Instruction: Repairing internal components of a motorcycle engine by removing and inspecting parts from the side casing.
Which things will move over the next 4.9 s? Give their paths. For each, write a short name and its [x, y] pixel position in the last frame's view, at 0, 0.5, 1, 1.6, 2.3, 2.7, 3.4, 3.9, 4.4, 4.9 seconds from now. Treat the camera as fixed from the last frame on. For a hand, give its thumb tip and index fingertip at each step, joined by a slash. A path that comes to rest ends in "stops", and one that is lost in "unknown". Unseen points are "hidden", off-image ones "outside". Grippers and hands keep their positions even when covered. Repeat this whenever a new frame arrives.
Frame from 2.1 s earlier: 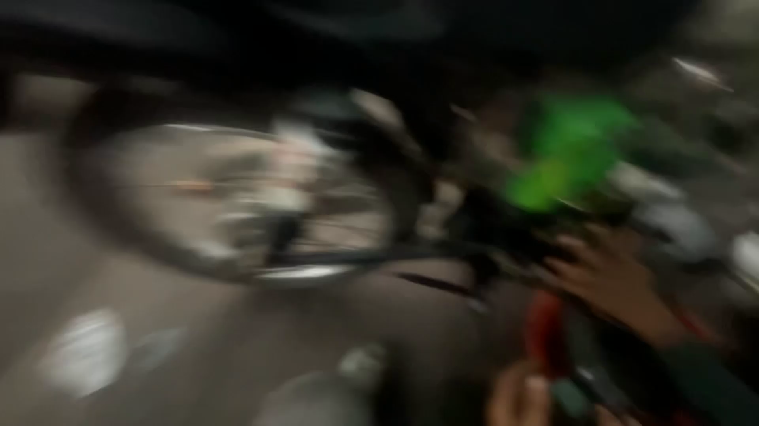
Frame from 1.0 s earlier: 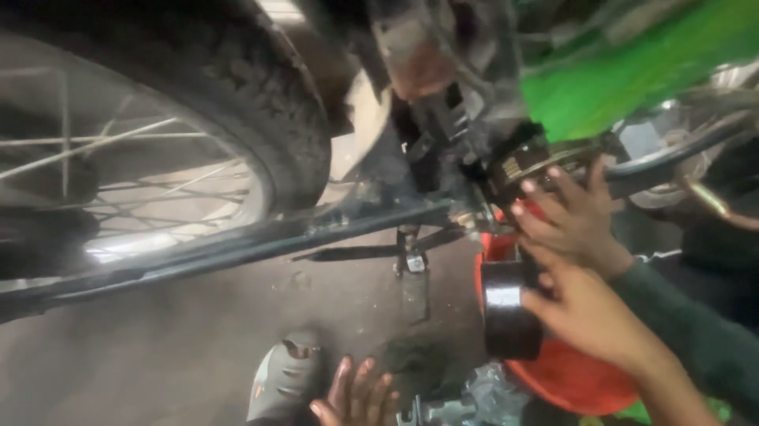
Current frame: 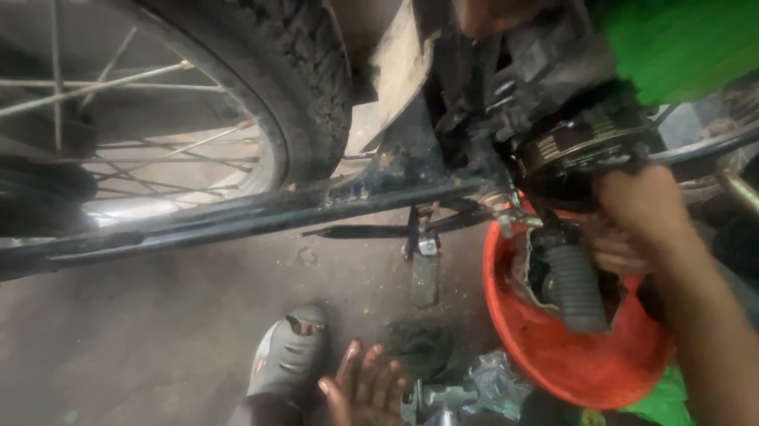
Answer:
round metal clutch assembly: [584, 151] [584, 151] [584, 151] [584, 151] [584, 151] [584, 151] [584, 151] [584, 151] [584, 151] [531, 145]
left hand: [316, 380]/[354, 350] [521, 255]/[522, 238] [491, 214]/[504, 201] [474, 219]/[480, 202] [462, 187]/[456, 188] [464, 183]/[460, 179] [452, 179]/[460, 175] [452, 181]/[464, 179] [446, 172]/[462, 177] [450, 158]/[464, 163]
right hand: [612, 182]/[604, 194] [591, 185]/[577, 189] [584, 171]/[565, 177] [546, 190]/[549, 175] [532, 188]/[519, 176] [520, 188]/[508, 179] [520, 162]/[509, 162] [519, 169]/[510, 166] [517, 174]/[507, 160] [518, 180]/[506, 168]

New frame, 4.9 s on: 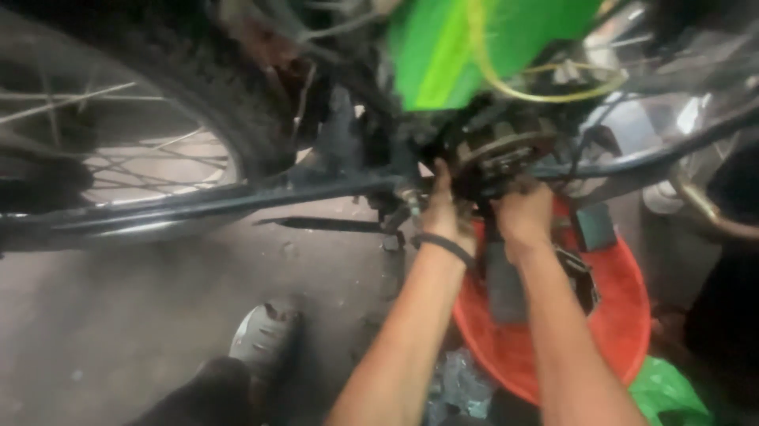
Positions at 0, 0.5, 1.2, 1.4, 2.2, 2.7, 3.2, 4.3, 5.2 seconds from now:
round metal clutch assembly: [504, 154] [494, 150] [481, 131] [479, 137] [472, 132] [467, 140] [460, 140] [452, 144] [465, 150]
left hand: [440, 163]/[457, 170] [438, 151]/[453, 152] [424, 146]/[445, 139] [424, 151]/[434, 148] [425, 149]/[433, 146] [416, 149]/[431, 149] [420, 153]/[427, 152] [410, 154]/[400, 166] [423, 162]/[418, 164]
right hand: [508, 192]/[497, 179] [507, 183]/[493, 188] [512, 159]/[495, 166] [511, 166]/[499, 169] [502, 171]/[502, 170] [506, 173]/[510, 168] [501, 175]/[503, 173] [507, 169]/[502, 167] [506, 158]/[505, 156]

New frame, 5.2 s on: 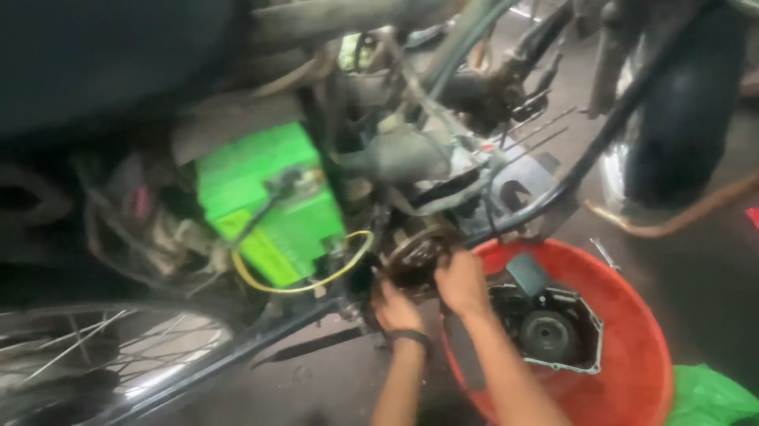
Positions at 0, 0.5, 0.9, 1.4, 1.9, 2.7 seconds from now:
left hand: [386, 277]/[386, 275] [411, 290]/[422, 293] [411, 292]/[416, 290] [412, 286]/[406, 288] [410, 288]/[414, 284] [417, 289]/[426, 289]
right hand: [443, 256]/[445, 252] [444, 265]/[448, 264] [443, 261]/[442, 263] [467, 268]/[469, 246] [432, 271]/[434, 229] [450, 261]/[443, 221]

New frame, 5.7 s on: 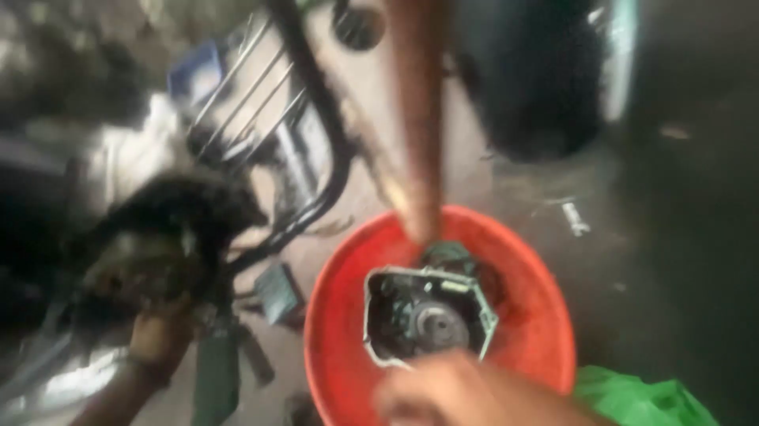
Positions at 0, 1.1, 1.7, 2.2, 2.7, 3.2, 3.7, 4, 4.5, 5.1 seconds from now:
left hand: [187, 321]/[193, 306] [136, 321]/[164, 318] [140, 326]/[154, 315] [125, 326]/[114, 331] [134, 320]/[114, 325] [145, 319]/[161, 309] [145, 315]/[169, 313] [158, 321]/[166, 312] [136, 320]/[165, 307] [147, 314]/[157, 315]

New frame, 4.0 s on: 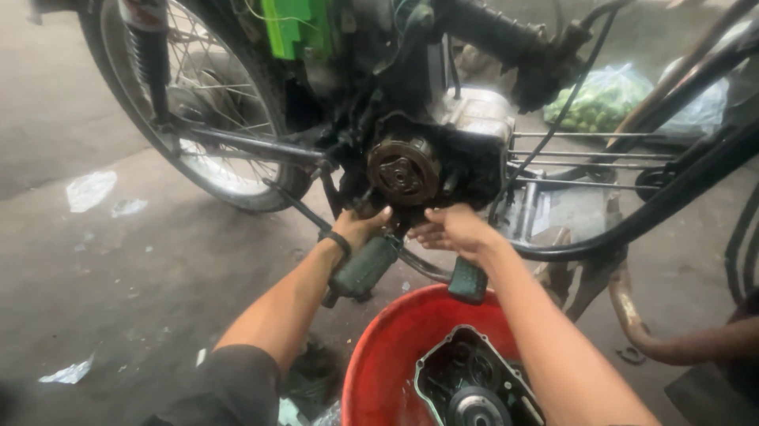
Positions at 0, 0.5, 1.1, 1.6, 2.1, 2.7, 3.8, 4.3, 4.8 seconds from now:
left hand: [390, 210]/[386, 210] [379, 196]/[387, 206] [379, 199]/[374, 205] [382, 197]/[361, 196] [381, 199]/[361, 184] [399, 262]/[359, 253] [38, 137]/[34, 124] [25, 177]/[59, 167] [340, 215]/[348, 223]
right hand: [428, 209]/[419, 225] [431, 204]/[421, 217] [434, 204]/[425, 217] [447, 211]/[434, 214] [447, 216]/[440, 210] [429, 274]/[445, 277] [427, 233]/[425, 230] [430, 226]/[430, 229] [420, 227]/[421, 223]

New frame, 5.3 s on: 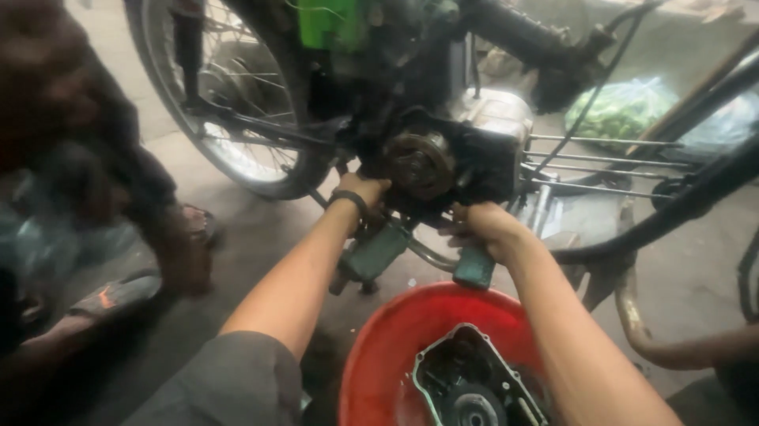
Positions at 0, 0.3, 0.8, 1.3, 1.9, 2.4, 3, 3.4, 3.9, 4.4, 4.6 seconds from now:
left hand: [387, 179]/[377, 181] [382, 180]/[382, 181] [380, 175]/[382, 183] [398, 184]/[384, 184] [404, 192]/[396, 207] [401, 188]/[399, 210] [382, 171]/[383, 182] [375, 170]/[376, 180] [378, 169]/[384, 176] stops
right hand: [455, 206]/[446, 216] [458, 200]/[443, 207] [433, 210]/[438, 213] [438, 239]/[444, 223] [444, 196]/[424, 215] [440, 203]/[421, 219] [433, 203]/[423, 220] [441, 192]/[421, 212] [443, 187]/[421, 203] [434, 193]/[419, 197] [435, 191]/[420, 200]

